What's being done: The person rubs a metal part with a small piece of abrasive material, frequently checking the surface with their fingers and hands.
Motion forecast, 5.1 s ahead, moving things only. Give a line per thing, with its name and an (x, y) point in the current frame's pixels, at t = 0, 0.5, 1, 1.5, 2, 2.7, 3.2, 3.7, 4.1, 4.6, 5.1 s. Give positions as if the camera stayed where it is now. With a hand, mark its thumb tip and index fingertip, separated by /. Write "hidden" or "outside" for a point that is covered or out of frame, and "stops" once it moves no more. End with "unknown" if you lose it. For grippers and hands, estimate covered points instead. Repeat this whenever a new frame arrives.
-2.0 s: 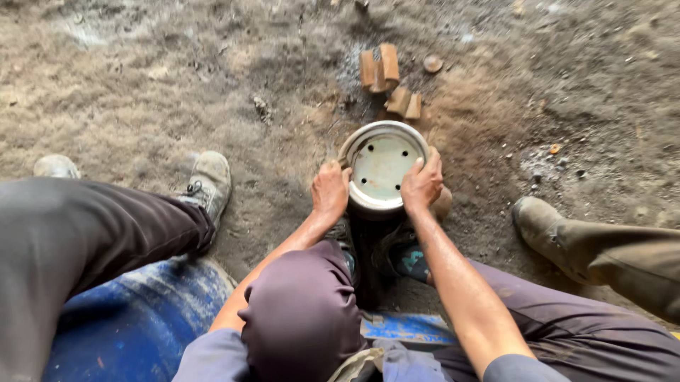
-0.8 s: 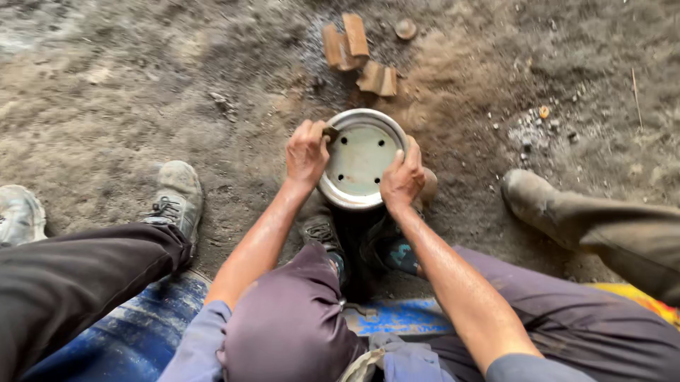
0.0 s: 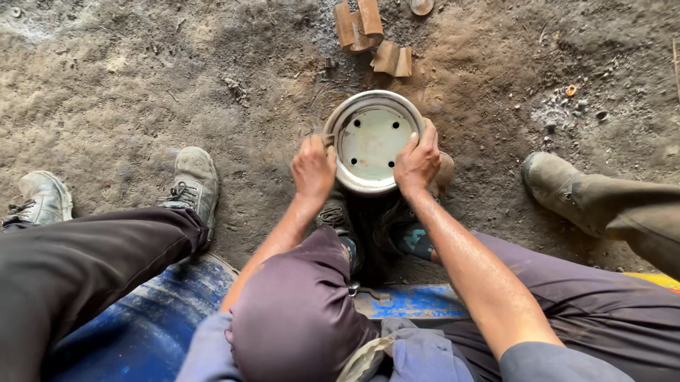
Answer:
small piece of brown sandpaper: (327, 141) (360, 100) (332, 129) (329, 157) (351, 105) (343, 117) (326, 158) (337, 125) (328, 135) (328, 144) (357, 102)
left hand: (332, 147)/(324, 143) (355, 102)/(355, 101) (331, 132)/(324, 131) (335, 162)/(322, 161) (344, 108)/(340, 106) (337, 115)/(334, 114) (333, 163)/(320, 163) (336, 124)/(329, 124) (329, 138)/(320, 139) (332, 150)/(333, 144) (352, 103)/(344, 105)

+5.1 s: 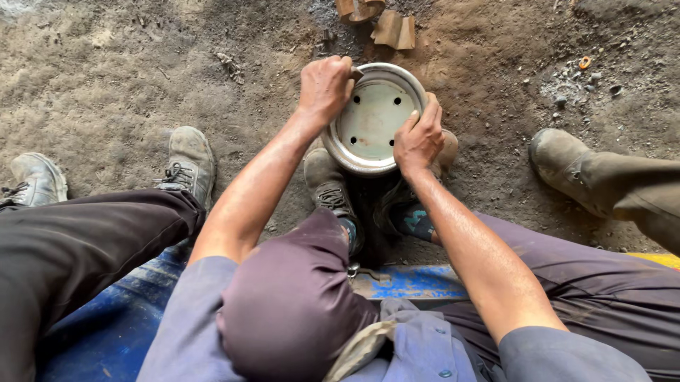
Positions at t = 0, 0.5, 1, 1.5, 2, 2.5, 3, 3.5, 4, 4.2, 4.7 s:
small piece of brown sandpaper: (355, 73) (321, 127) (323, 131) (336, 121) (329, 134) (368, 177) (375, 176) (337, 127) (370, 173) (340, 139) (418, 160)
left hand: (349, 75)/(341, 76) (329, 138)/(317, 142) (328, 139)/(319, 137) (329, 114)/(339, 109) (326, 143)/(324, 142) (355, 172)/(365, 165) (364, 174)/(365, 170) (331, 146)/(330, 141) (359, 166)/(360, 165) (338, 149)/(335, 147) (409, 166)/(402, 160)
right hand: (417, 114)/(431, 92) (417, 114)/(432, 94) (417, 116)/(431, 96) (419, 114)/(433, 95) (417, 114)/(433, 94) (418, 114)/(434, 94) (418, 113)/(433, 93) (420, 111)/(437, 90) (427, 102)/(435, 94) (430, 98)/(427, 96) (425, 97)/(413, 80)

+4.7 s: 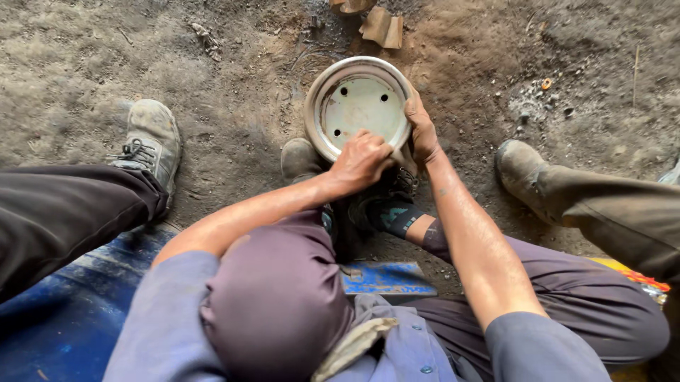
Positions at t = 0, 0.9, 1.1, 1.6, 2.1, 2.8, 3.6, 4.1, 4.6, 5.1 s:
small piece of brown sandpaper: (399, 158) (395, 152) (326, 135) (352, 157) (318, 86) (325, 141) (328, 139) (322, 108) (317, 111) (346, 156)
left hand: (390, 163)/(383, 157) (388, 159)/(397, 157) (325, 144)/(328, 145) (342, 158)/(350, 151) (301, 102)/(309, 112) (316, 143)/(331, 143) (327, 158)/(329, 145) (317, 112)/(316, 109) (318, 127)/(313, 123) (344, 156)/(345, 157)
right hand: (411, 97)/(398, 80) (443, 88)/(435, 90) (454, 108)/(466, 92) (395, 74)/(408, 65) (400, 82)/(402, 87) (400, 83)/(405, 88) (402, 86)/(405, 91) (405, 84)/(409, 88) stops

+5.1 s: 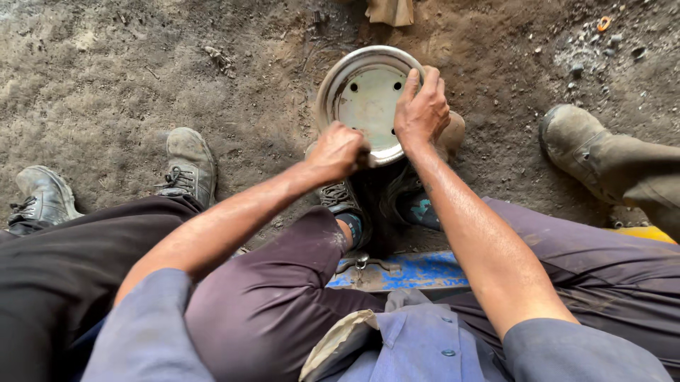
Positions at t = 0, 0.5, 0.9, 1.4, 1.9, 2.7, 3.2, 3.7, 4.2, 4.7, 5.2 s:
small piece of brown sandpaper: (364, 159) (337, 127) (378, 161) (354, 154) (336, 124) (350, 150) (340, 134) (385, 161) (346, 144) (324, 100) (327, 113)
left hand: (362, 159)/(363, 160) (337, 141)/(331, 137) (369, 160)/(379, 160) (357, 160)/(343, 159) (335, 135)/(328, 134) (354, 158)/(346, 153) (338, 127)/(326, 128) (374, 157)/(377, 160) (337, 137)/(328, 139) (321, 112)/(335, 108) (322, 124)/(320, 119)

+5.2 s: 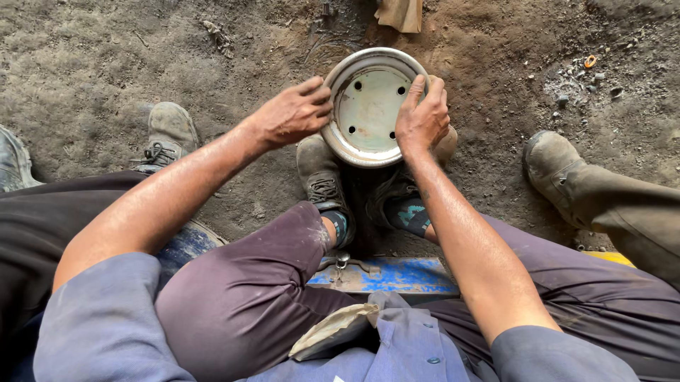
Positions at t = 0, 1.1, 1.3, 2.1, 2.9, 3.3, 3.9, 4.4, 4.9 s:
small piece of brown sandpaper: (325, 109) (361, 151) (372, 156) (363, 148) (384, 153) (437, 121) (439, 118) (433, 130) (434, 121)
left hand: (319, 120)/(317, 114) (370, 160)/(367, 117) (345, 129)/(328, 78) (361, 103)/(338, 60) (361, 87)/(335, 67) (354, 79)/(336, 72) stops
right hand: (421, 76)/(426, 84) (372, 162)/(366, 147) (373, 159)/(369, 146) (365, 152)/(363, 146) (389, 159)/(380, 149) (446, 127)/(433, 123) (456, 123)/(432, 120) (452, 126)/(427, 127) (459, 123)/(430, 119)

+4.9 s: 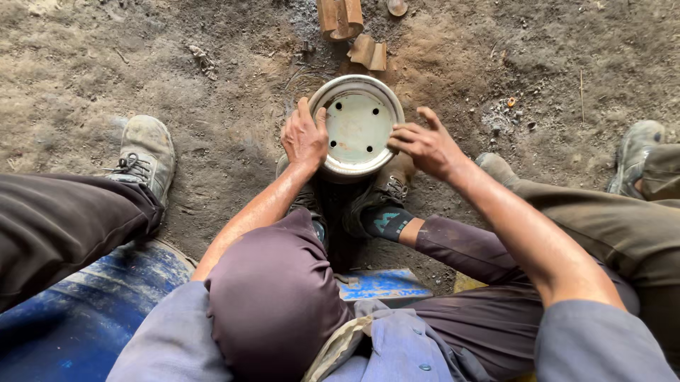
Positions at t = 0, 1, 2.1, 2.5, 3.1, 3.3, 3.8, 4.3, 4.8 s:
small piece of brown sandpaper: (393, 143) (401, 116) (372, 88) (377, 94) (349, 83) (317, 95) (353, 81) (326, 85) (393, 119)
left hand: (323, 107)/(305, 96) (321, 107)/(305, 98) (311, 114)/(301, 101) stops
right hand: (413, 145)/(390, 142) (396, 115)/(399, 114) (378, 86)/(374, 90) (377, 93)/(377, 84) (357, 81)/(346, 70) (319, 92)/(311, 83) (357, 76)/(352, 75) (331, 88)/(324, 82) (391, 114)/(393, 120)

